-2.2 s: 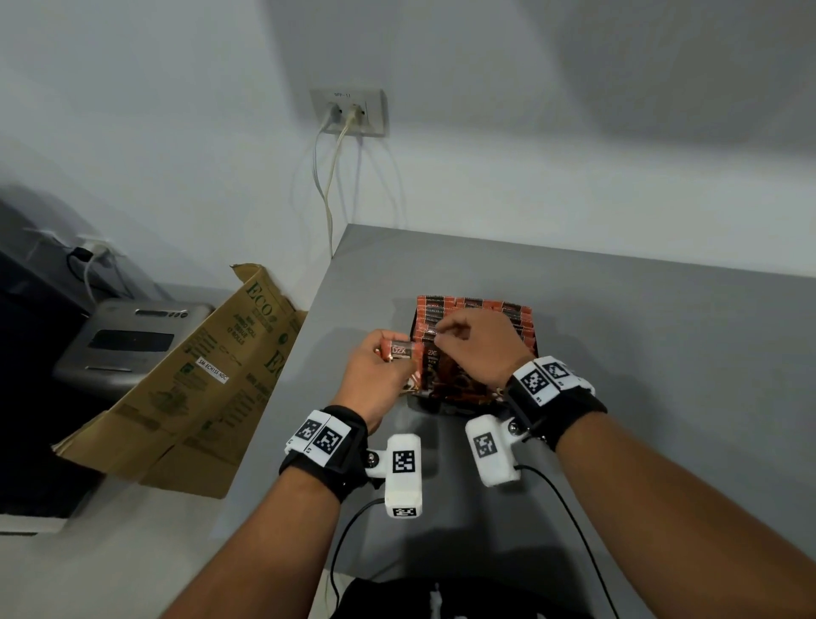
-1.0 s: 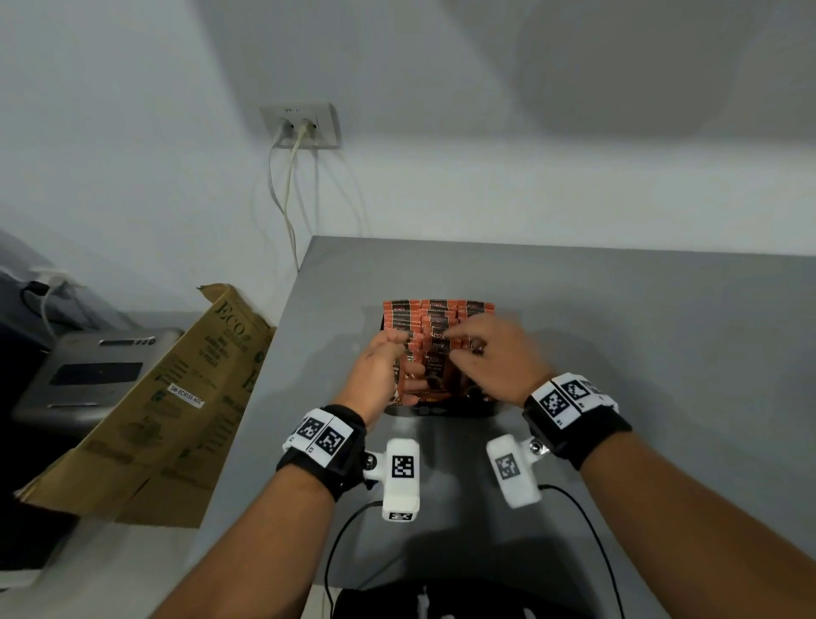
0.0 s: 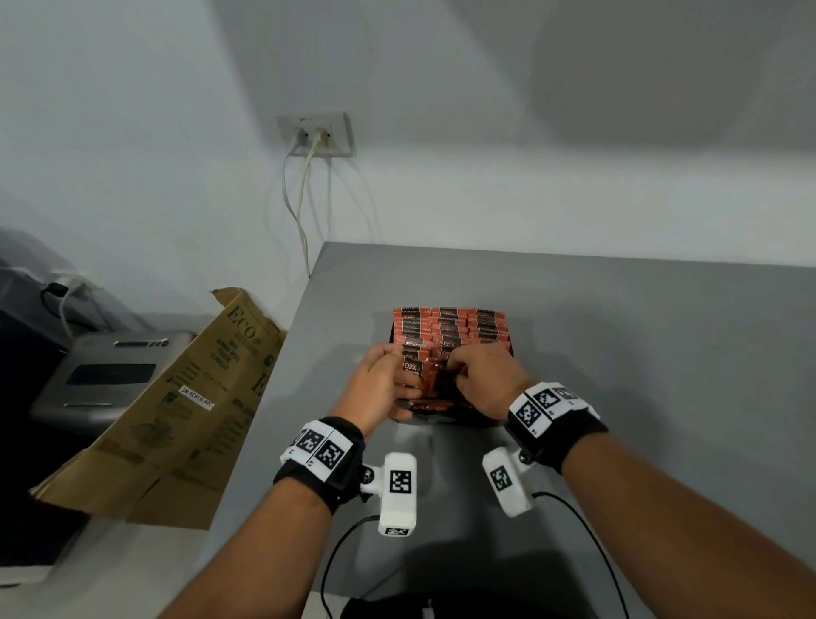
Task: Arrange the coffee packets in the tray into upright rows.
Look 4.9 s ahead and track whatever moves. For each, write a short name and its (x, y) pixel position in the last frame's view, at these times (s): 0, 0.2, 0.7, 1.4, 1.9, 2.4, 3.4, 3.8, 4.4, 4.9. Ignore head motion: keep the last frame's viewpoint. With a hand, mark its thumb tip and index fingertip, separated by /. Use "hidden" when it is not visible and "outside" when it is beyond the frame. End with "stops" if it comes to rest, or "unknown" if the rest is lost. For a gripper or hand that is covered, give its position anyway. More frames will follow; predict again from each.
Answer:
bunch of orange coffee packets: hidden hidden hidden (444, 378) (422, 364) (424, 373) (417, 356) (416, 342) (414, 353) (414, 337)
left hand: (397, 352)/(408, 349) (413, 383)/(418, 354) (427, 407)/(437, 383) (430, 361)/(434, 348) (439, 352)/(444, 341) (443, 368)/(458, 357) (441, 325)/(440, 320) (443, 348)/(439, 316) (430, 307)/(435, 322) (439, 344)/(438, 318)
right hand: (462, 372)/(447, 369) (468, 367)/(456, 355) (463, 398)/(453, 399) (458, 367)/(454, 358) (433, 346)/(433, 327) (422, 404)/(407, 331) (477, 324)/(478, 322) (455, 342)/(468, 318) (476, 318)/(461, 310) (467, 336)/(461, 320)

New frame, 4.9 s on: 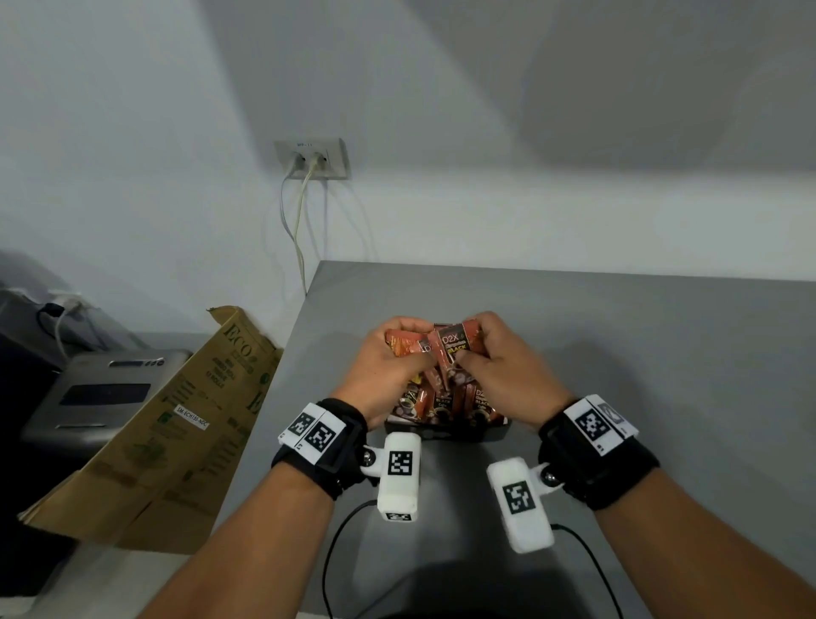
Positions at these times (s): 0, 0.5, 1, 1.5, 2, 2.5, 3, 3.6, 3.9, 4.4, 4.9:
bunch of orange coffee packets: (408, 352) (409, 352) (403, 348) (410, 347) (423, 360) (431, 381) (404, 347) (396, 372) (401, 372) (383, 360) (379, 375)
orange and black coffee packet: (456, 347) (471, 337) (455, 342) (486, 341) (475, 340) (464, 340) (453, 340) (482, 399) (480, 401) hidden hidden
left hand: (433, 359)/(431, 334) (432, 338)/(427, 339) (432, 359)/(421, 326) (406, 360)/(401, 327) (447, 360)/(455, 345) (438, 370)/(453, 358) (439, 346)/(424, 320) (411, 366)/(406, 345) (408, 385)/(407, 354) (406, 359)/(393, 344) (383, 387)/(390, 363)
right hand: (460, 351)/(454, 335) (469, 338)/(453, 327) (463, 346)/(444, 332) (484, 346)/(471, 335) (433, 366)/(424, 340) (426, 411)/(400, 337) (471, 337)/(466, 329) (499, 398)/(485, 390) (488, 401)/(477, 379) (447, 369)/(442, 362) (444, 390)/(439, 382)

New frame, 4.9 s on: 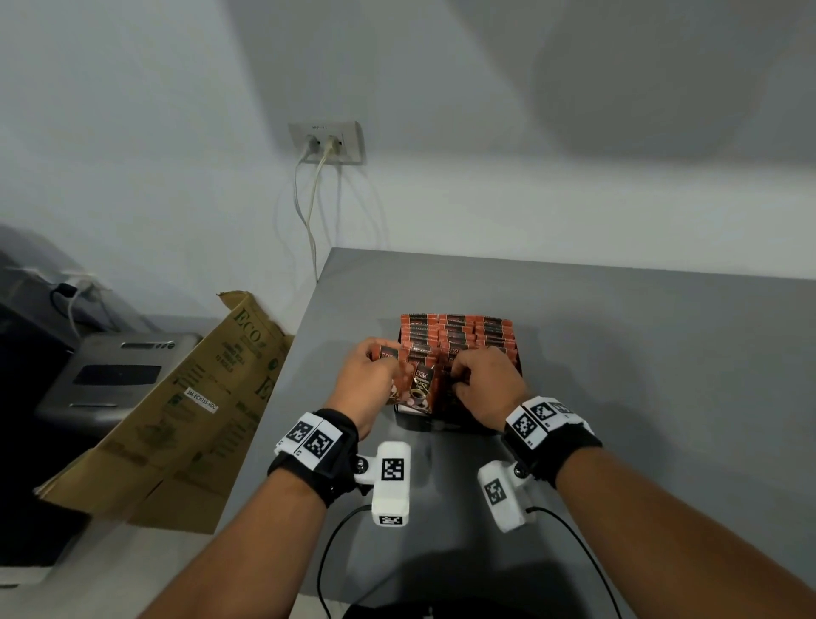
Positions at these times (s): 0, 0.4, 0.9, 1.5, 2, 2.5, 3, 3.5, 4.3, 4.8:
black tray of coffee packets: (456, 373) (456, 373) (456, 373) (456, 373) (456, 373) (456, 373) (456, 373) (456, 373) (475, 364) (475, 364)
bunch of orange coffee packets: (391, 365) (419, 370) hidden hidden hidden hidden hidden hidden hidden hidden
left hand: (396, 377)/(403, 354) (432, 388)/(425, 350) (375, 367)/(372, 351) (378, 378)/(390, 355) (384, 369)/(386, 350) (388, 373)/(395, 365) (450, 352)/(429, 311) (450, 361)/(427, 321) (416, 345)/(424, 333) (463, 387)/(462, 380)
right hand: (457, 382)/(452, 374) (433, 361)/(428, 349) (430, 373)/(422, 371) (424, 365)/(420, 364) (432, 377)/(426, 372) (432, 375)/(421, 370) (475, 357)/(498, 320) (472, 361)/(496, 321) (536, 362)/(526, 357) (502, 381)/(493, 376)

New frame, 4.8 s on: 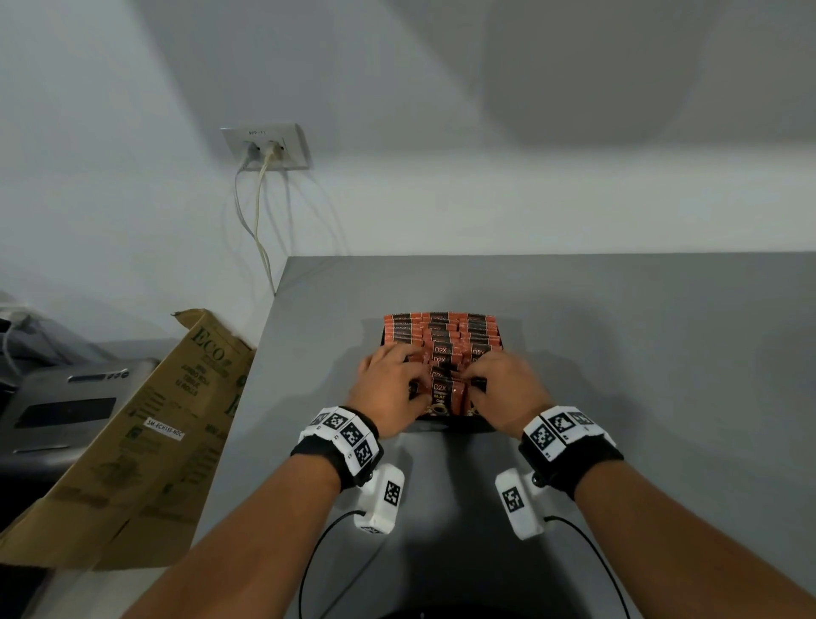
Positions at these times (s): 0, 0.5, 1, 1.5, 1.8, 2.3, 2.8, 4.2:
left hand: (431, 395)/(430, 388) (425, 384)/(427, 370) (419, 383)/(413, 378) (406, 388)/(421, 359) (404, 395)/(419, 367) (420, 401)/(436, 361) (437, 374)/(432, 339) (390, 353)/(395, 338)
right hand: (470, 385)/(461, 381) (458, 385)/(459, 381) (456, 388)/(453, 375) (457, 389)/(450, 371) (456, 387)/(452, 377) (453, 389)/(454, 367) (454, 373)/(464, 352) (513, 357)/(497, 360)

